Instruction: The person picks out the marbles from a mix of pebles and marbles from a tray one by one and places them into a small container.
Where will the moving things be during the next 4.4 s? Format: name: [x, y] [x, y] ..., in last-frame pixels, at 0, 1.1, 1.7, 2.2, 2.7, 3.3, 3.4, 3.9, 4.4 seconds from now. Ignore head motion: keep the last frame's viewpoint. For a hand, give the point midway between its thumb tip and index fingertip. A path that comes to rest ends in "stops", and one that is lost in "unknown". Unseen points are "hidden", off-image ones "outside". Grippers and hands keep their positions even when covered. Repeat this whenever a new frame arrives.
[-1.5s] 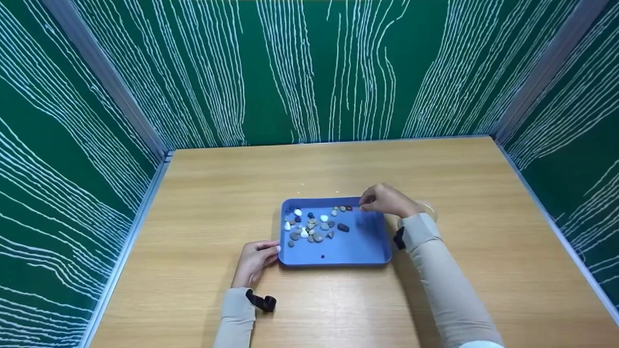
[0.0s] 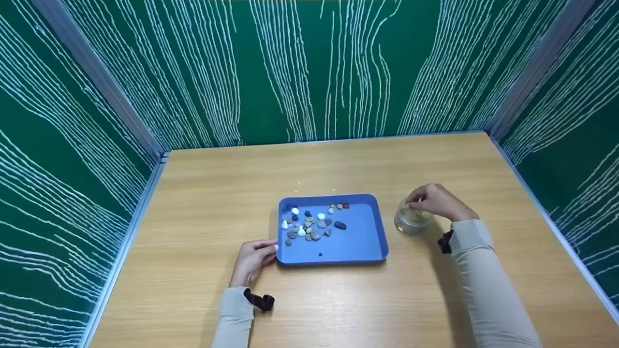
right hand: [419, 204] [414, 202] [398, 198] [379, 195] [357, 194] [336, 196] [332, 198] [314, 199] [304, 202]

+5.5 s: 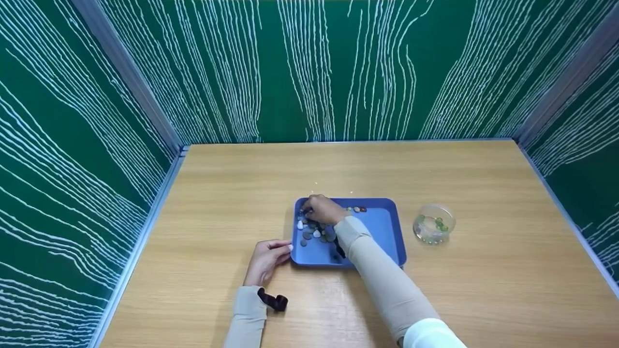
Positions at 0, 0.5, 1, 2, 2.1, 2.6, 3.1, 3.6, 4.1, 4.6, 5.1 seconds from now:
pale glass marble: hidden hidden [306, 215] [320, 208] [323, 207] [338, 203] [360, 201] [388, 200] [414, 203] [430, 208] [434, 210]
right hand: [316, 212] [317, 215] [318, 215] [333, 207] [335, 207] [349, 202] [371, 198] [401, 198] [426, 202] [442, 206] [447, 208]

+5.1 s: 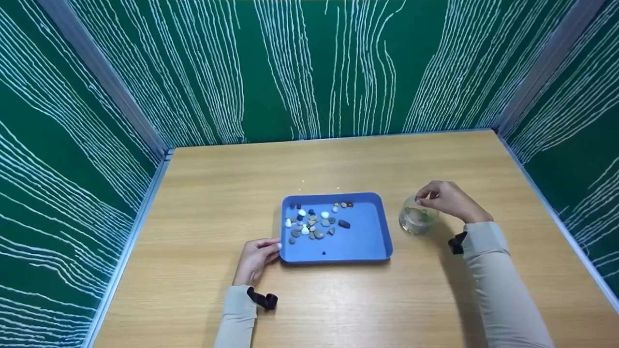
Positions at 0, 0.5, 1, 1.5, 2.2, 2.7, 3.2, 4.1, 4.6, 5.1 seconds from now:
right hand: [430, 199] [431, 199] [424, 197] [411, 193] [381, 188] [355, 189] [334, 192] [307, 201] [304, 204] [304, 209]

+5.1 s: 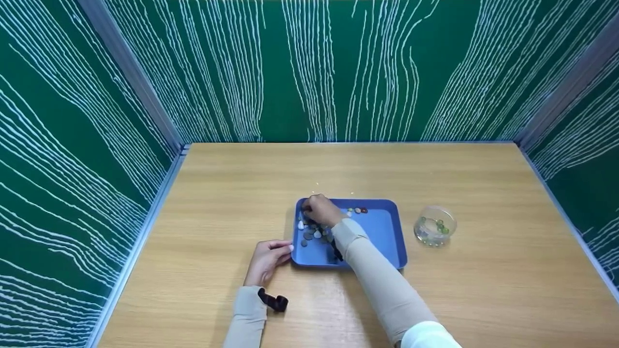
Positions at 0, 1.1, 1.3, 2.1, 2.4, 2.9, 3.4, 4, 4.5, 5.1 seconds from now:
dark glass marble: hidden [305, 212] [305, 212] [317, 209] [328, 206] [346, 200] [370, 198] [400, 201] [428, 207] [435, 211]
right hand: [317, 212] [317, 216] [318, 216] [328, 207] [339, 204] [359, 199] [383, 197] [414, 201] [439, 207] [448, 212]

